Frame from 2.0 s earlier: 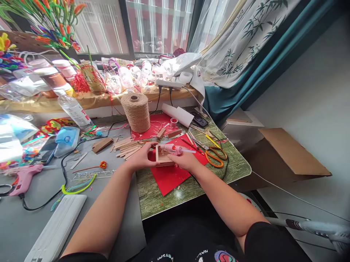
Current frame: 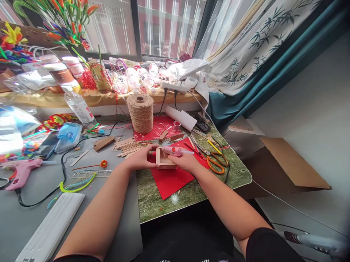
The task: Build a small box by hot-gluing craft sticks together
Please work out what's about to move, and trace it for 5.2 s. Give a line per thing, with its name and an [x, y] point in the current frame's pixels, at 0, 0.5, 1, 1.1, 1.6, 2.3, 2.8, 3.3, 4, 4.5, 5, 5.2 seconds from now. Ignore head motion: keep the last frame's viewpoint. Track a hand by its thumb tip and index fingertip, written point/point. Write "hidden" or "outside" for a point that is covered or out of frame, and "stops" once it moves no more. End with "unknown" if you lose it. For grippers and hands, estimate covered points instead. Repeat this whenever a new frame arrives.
small pink hot glue gun: [173, 151] [183, 150] [192, 151] [193, 150] [193, 150] [195, 150] [196, 150] [196, 152] [196, 154] stops
wooden craft stick: hidden hidden hidden hidden hidden hidden hidden hidden hidden [155, 148] [183, 172] [185, 165]
left hand: [159, 167]/[161, 147] [159, 168]/[161, 148] [159, 169]/[161, 149] [159, 169]/[161, 149] [159, 164]/[160, 143] [161, 167]/[162, 145] [161, 167]/[163, 146] [161, 166]/[163, 146] [162, 164]/[162, 142] [160, 160]/[153, 136] [183, 182]/[186, 158] [178, 173]/[180, 155]
right hand: [169, 157]/[166, 153] [177, 155]/[176, 155] [186, 153]/[187, 154] [187, 152]/[188, 153] [188, 150]/[188, 152] [191, 149]/[191, 150] [192, 149]/[191, 151] unknown

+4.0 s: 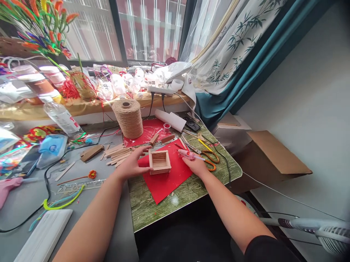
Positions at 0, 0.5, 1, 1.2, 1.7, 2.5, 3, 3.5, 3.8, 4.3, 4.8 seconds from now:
small craft-stick box: [160, 162] [160, 162] [160, 162] [162, 162] [156, 146] [154, 158] [153, 157] stops
wooden craft stick: hidden [143, 154] [173, 175] [176, 167] [179, 162] [169, 165] [151, 168] [152, 166] [155, 165] stops
left hand: [152, 169]/[151, 147] [150, 165]/[141, 141] [174, 185]/[175, 160] [169, 176]/[170, 158] [157, 159]/[157, 155] [143, 163]/[152, 162] [152, 170]/[151, 169] [150, 168]/[150, 165] [149, 168]/[150, 165] [148, 166]/[149, 164] [148, 166]/[156, 160]
right hand: [182, 159]/[182, 153] [190, 168]/[193, 159] [176, 178]/[173, 181] [178, 171]/[176, 173] [181, 168]/[179, 169] [169, 170]/[166, 169] [151, 171]/[150, 172] [151, 171]/[150, 173] [152, 176]/[148, 176] [163, 167]/[164, 155] [159, 169]/[158, 155]

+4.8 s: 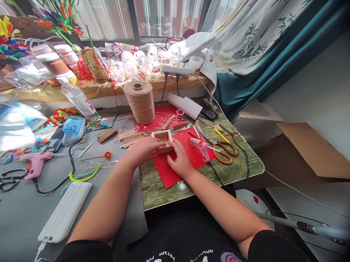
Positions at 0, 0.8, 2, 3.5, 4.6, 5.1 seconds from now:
small craft-stick box: [162, 142] [166, 143] [165, 143] [166, 142] [164, 150] [167, 156]
wooden craft stick: hidden hidden hidden hidden [148, 133] [154, 143]
left hand: [158, 151]/[167, 146] [155, 150]/[160, 149] [155, 153]/[154, 151] [164, 154]/[161, 148] [152, 140]/[150, 142] [154, 150]/[154, 150]
right hand: [170, 156]/[169, 141] [170, 155]/[168, 149] [172, 151]/[170, 148] [170, 152]/[170, 148] [171, 152]/[172, 152] [173, 149]/[174, 145]

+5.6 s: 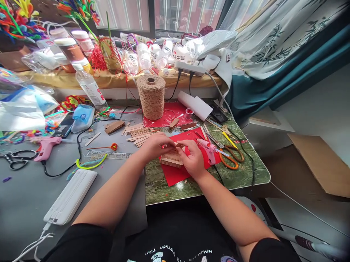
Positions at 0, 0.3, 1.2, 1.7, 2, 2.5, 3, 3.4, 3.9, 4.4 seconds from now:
wooden craft stick: [176, 145] [170, 142] [168, 143] [168, 143] [168, 143] [168, 143] [169, 143] [169, 143] [174, 144] [172, 149]
left hand: [173, 147]/[175, 147] [168, 145]/[171, 138] [169, 144]/[169, 145] [166, 146]/[169, 144] [167, 146]/[171, 144] [167, 146]/[170, 145] [165, 147]/[169, 146] [165, 147]/[169, 145] [168, 146]/[167, 147] [172, 154]/[163, 156]
right hand: [179, 148]/[178, 143] [175, 144]/[174, 144] [169, 144]/[168, 145] [170, 144]/[168, 145] [170, 143]/[168, 145] [170, 145]/[168, 147] [171, 145]/[169, 147] [172, 143]/[170, 145] [186, 141]/[185, 140] [178, 148]/[178, 149]

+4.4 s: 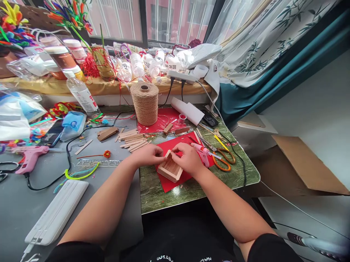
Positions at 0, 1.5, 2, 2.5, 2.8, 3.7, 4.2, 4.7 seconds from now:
wooden craft stick: hidden hidden hidden [133, 124] [174, 150] [167, 151] stops
left hand: [167, 159]/[159, 162] [167, 155]/[166, 153] unknown
right hand: [173, 153]/[173, 154] [165, 139]/[164, 135] [130, 148]/[127, 150] [135, 130]/[129, 124] [179, 145]/[177, 143] [169, 152]/[166, 152] stops

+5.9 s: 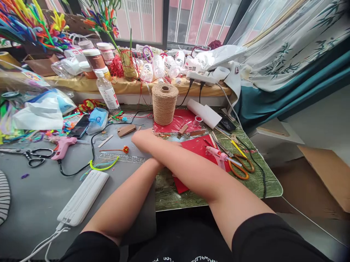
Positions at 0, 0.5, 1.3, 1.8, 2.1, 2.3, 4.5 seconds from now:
small craft-stick box: hidden [190, 158] [187, 166] [188, 167] [187, 167] [187, 167] hidden
right hand: [142, 143]/[138, 144] [135, 143]/[133, 144] [197, 154]/[195, 153] [191, 154]/[188, 153] stops

